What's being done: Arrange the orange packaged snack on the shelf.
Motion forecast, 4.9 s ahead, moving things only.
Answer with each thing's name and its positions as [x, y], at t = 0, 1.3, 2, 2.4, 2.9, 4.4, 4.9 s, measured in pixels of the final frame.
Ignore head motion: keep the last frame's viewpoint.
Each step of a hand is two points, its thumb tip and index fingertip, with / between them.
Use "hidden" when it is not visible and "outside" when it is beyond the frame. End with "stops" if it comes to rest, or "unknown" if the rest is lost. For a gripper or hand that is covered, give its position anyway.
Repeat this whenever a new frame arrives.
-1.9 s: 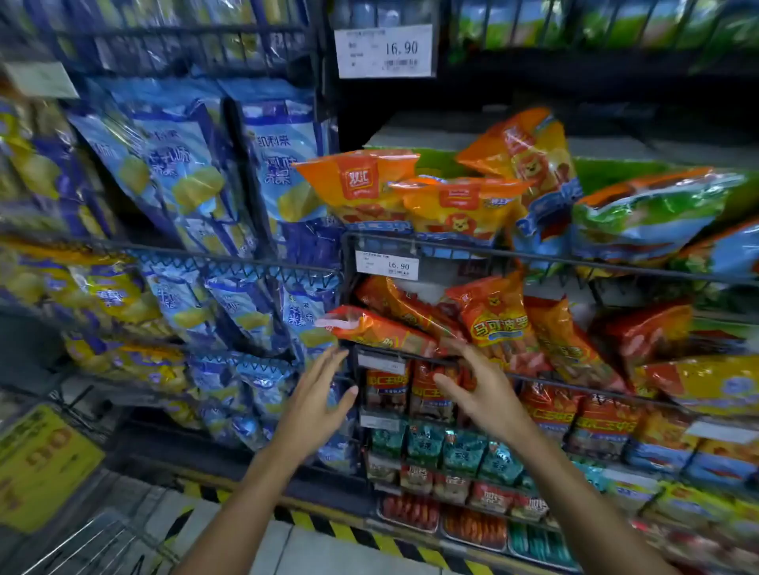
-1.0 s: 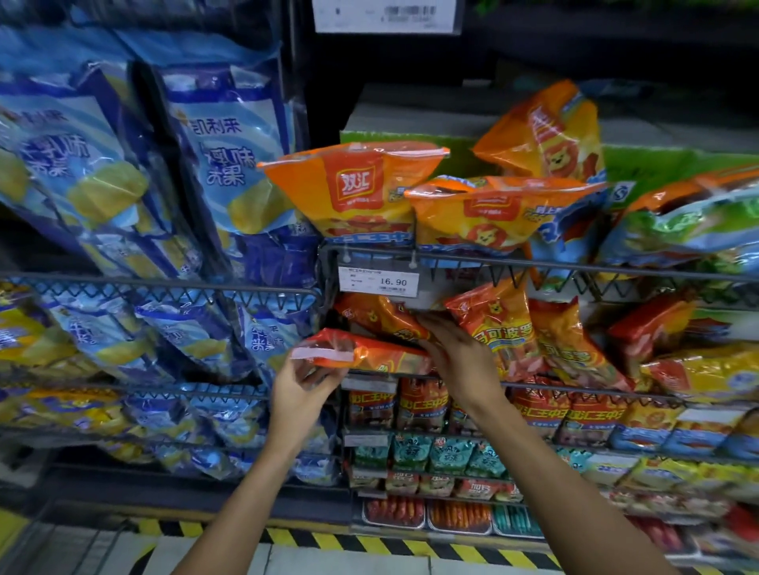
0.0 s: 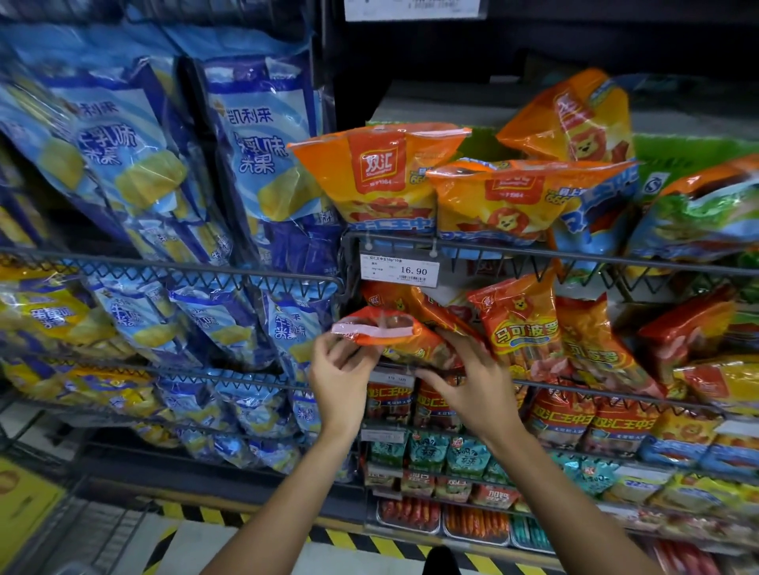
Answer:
orange sausage snack pack: [397, 337] [403, 325] [397, 317] stops
orange sausage snack pack: [421, 307] [421, 307] [421, 307] [454, 324] [469, 324] [496, 321] [472, 321]
left hand: [378, 350]/[352, 332] [382, 341]/[365, 322] [381, 353]/[376, 347] [446, 381]/[449, 344] [457, 380]/[436, 333] [455, 335]/[445, 318] [442, 335]/[431, 336]
right hand: [422, 365]/[443, 332] [422, 348]/[427, 339] [484, 349]/[489, 326] [457, 349]/[455, 312] [501, 368]/[507, 347] [510, 341]/[506, 345] [494, 338]/[501, 363]

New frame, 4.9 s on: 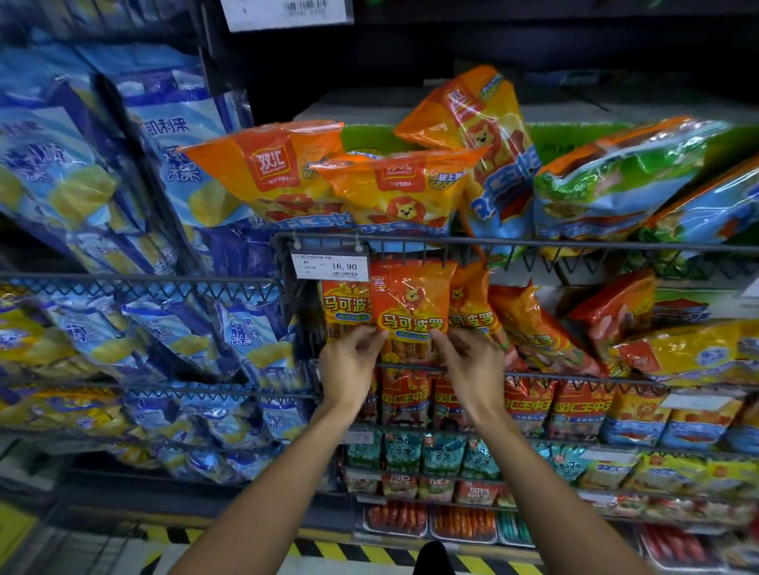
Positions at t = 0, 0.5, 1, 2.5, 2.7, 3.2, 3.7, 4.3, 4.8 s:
orange sausage snack pack: [473, 311] [473, 311] [472, 314] [493, 317] [492, 316] [492, 310] [482, 312] stops
left hand: [386, 329]/[379, 331] [388, 328]/[376, 327] [429, 371]/[438, 324] [475, 366]/[461, 323] [466, 350]/[449, 312] [463, 321]/[451, 301] [457, 330]/[444, 309] [512, 357]/[523, 328] [506, 375]/[522, 326]
right hand: [435, 328]/[444, 353] [454, 337]/[457, 335] [478, 350]/[484, 331] [524, 340]/[530, 321] [525, 342]/[530, 324] [519, 333]/[525, 319] [509, 345]/[515, 332] [568, 352]/[570, 339] [552, 346]/[573, 317]

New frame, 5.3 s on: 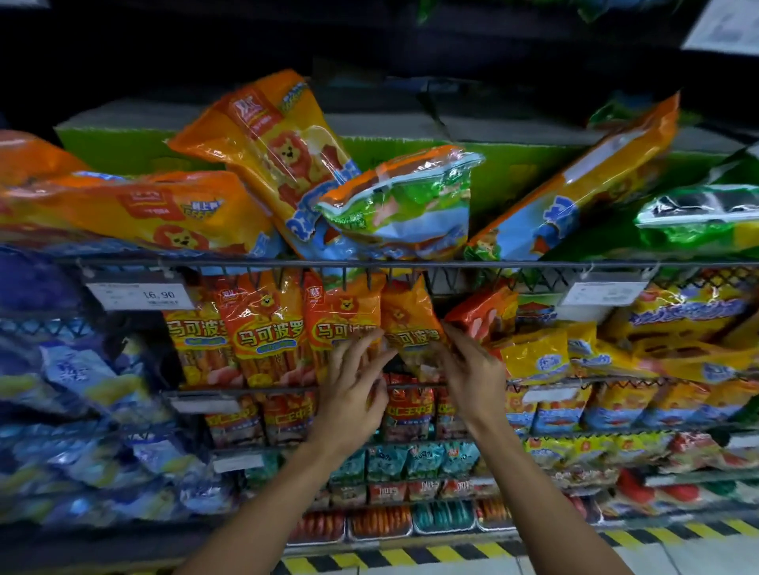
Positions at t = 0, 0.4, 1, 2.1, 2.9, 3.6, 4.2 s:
orange sausage snack pack: [414, 327] [433, 329] [449, 328] [423, 329] [454, 322] stops
left hand: [385, 380]/[396, 350] [418, 363]/[412, 337] [411, 339]/[393, 317] [390, 345]/[376, 361] [488, 400]/[466, 354] [479, 384]/[470, 356] [474, 350]/[462, 344]
right hand: [438, 345]/[444, 322] [456, 342]/[461, 321] [454, 345]/[467, 339] [438, 355]/[438, 375] [550, 385]/[574, 346] [562, 373]/[570, 357] [535, 373]/[557, 339]

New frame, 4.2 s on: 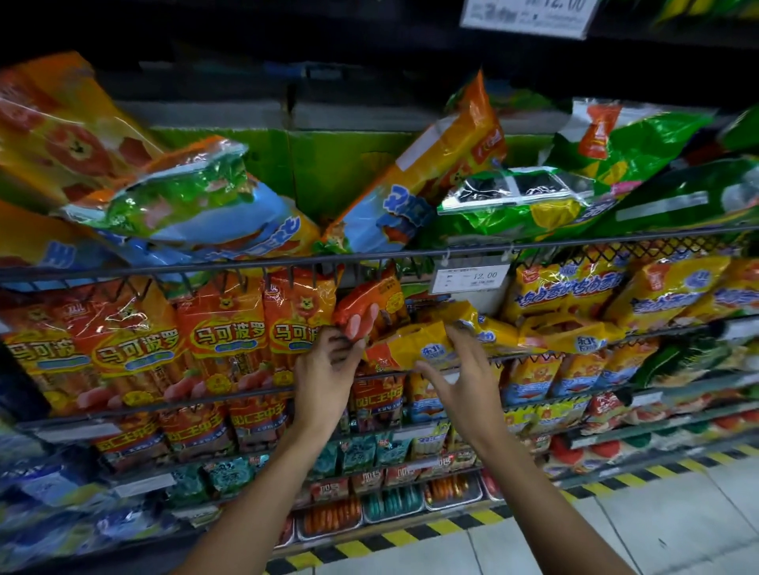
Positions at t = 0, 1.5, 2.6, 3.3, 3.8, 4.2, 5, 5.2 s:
orange sausage snack pack: [372, 308] [388, 326] [318, 366] [353, 385] [383, 327] [382, 329] [380, 319] [381, 320]
yellow sausage snack pack: [409, 349] [477, 349] [495, 349] stops
left hand: [362, 345]/[351, 339] [369, 338]/[352, 341] [271, 410]/[271, 402] [318, 418]/[309, 375] [344, 353]/[334, 322] [351, 359]/[343, 334] [347, 336]/[345, 325] [357, 361]/[344, 334]
right hand: [419, 362]/[442, 326] [471, 363]/[488, 329] [347, 388]/[348, 390] [374, 387]/[392, 396] [405, 346]/[406, 327] [404, 340]/[404, 324] [401, 319]/[416, 317] [393, 336]/[418, 320]

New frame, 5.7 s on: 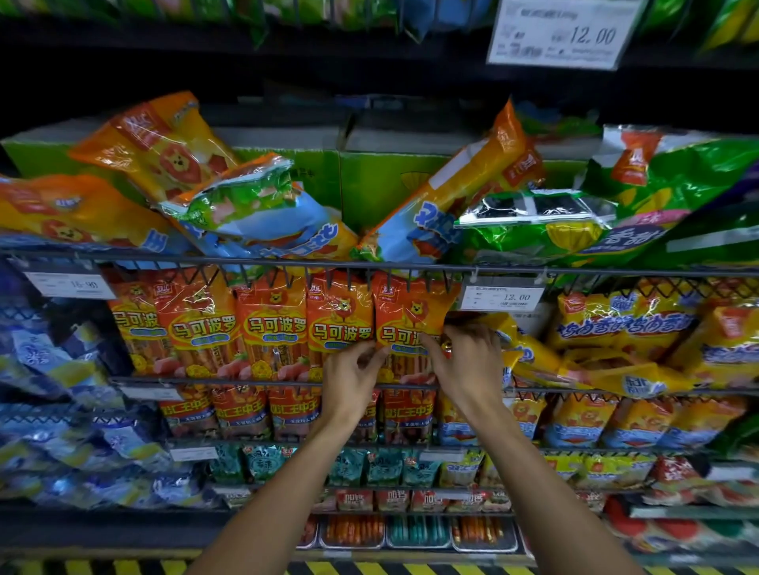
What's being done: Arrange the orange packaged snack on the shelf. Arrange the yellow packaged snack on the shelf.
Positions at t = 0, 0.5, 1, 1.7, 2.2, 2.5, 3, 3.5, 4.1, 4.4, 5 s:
yellow sausage snack pack: [504, 364] [504, 364] [504, 364] [497, 367] [525, 346] [518, 343] [515, 345] [495, 342] [485, 345] [484, 342] [474, 346]
left hand: [388, 348]/[382, 347] [381, 368]/[366, 337] [400, 385]/[404, 342] [456, 390]/[445, 374] [484, 365]/[467, 354] [478, 357]/[464, 343] [491, 359]/[457, 335] [476, 350]/[446, 330] [454, 382]/[449, 339] [452, 387]/[452, 341] [444, 397]/[451, 350]
right hand: [424, 337]/[444, 352] [412, 380]/[449, 324] [417, 389]/[437, 333] [495, 397]/[509, 357] [516, 362]/[515, 374] [510, 357]/[519, 375] [513, 358]/[513, 377] [497, 356]/[499, 377] [494, 358]/[490, 380] [494, 366]/[499, 383] [516, 389]/[518, 359]

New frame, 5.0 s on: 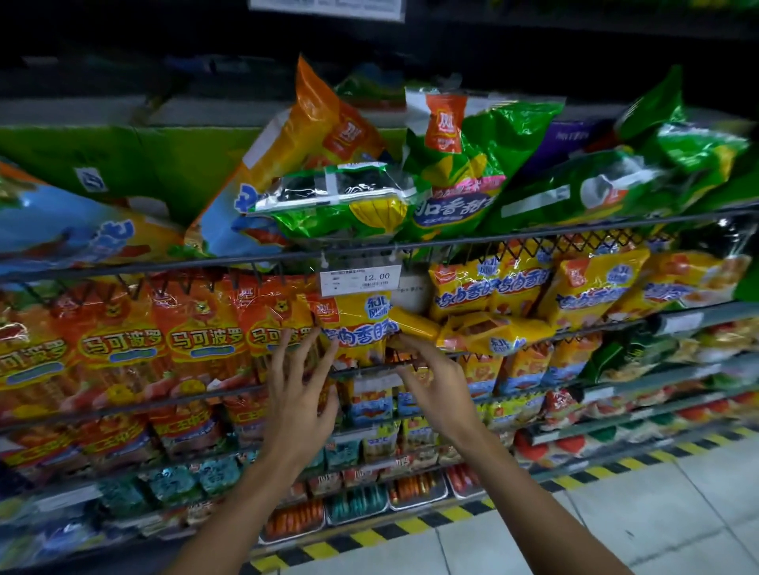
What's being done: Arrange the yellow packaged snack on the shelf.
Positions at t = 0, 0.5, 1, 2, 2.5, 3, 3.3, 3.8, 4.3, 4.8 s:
yellow sausage snack pack: [492, 334] [492, 334] [482, 332] [529, 306] [537, 298] stops
yellow sausage snack pack: [414, 325] [414, 325] [414, 325] [414, 325] [414, 325] [414, 325] [414, 325] [416, 328] [409, 321] [439, 313]
left hand: [331, 386]/[330, 338] [420, 394]/[432, 361] [474, 380]/[464, 353] [507, 323]/[488, 296] [525, 311]/[509, 310] [522, 316]/[511, 333] [511, 346]/[504, 328] [403, 374]/[405, 340] [391, 370]/[399, 337] [407, 354]/[405, 319]
right hand: [397, 366]/[399, 336] [494, 364]/[505, 334] [522, 350]/[517, 316] [536, 324]/[543, 329] [554, 319]/[552, 315] [558, 322]/[558, 324] [554, 342]/[553, 332] [432, 347]/[428, 315] [427, 330]/[420, 302] [476, 327]/[480, 308]

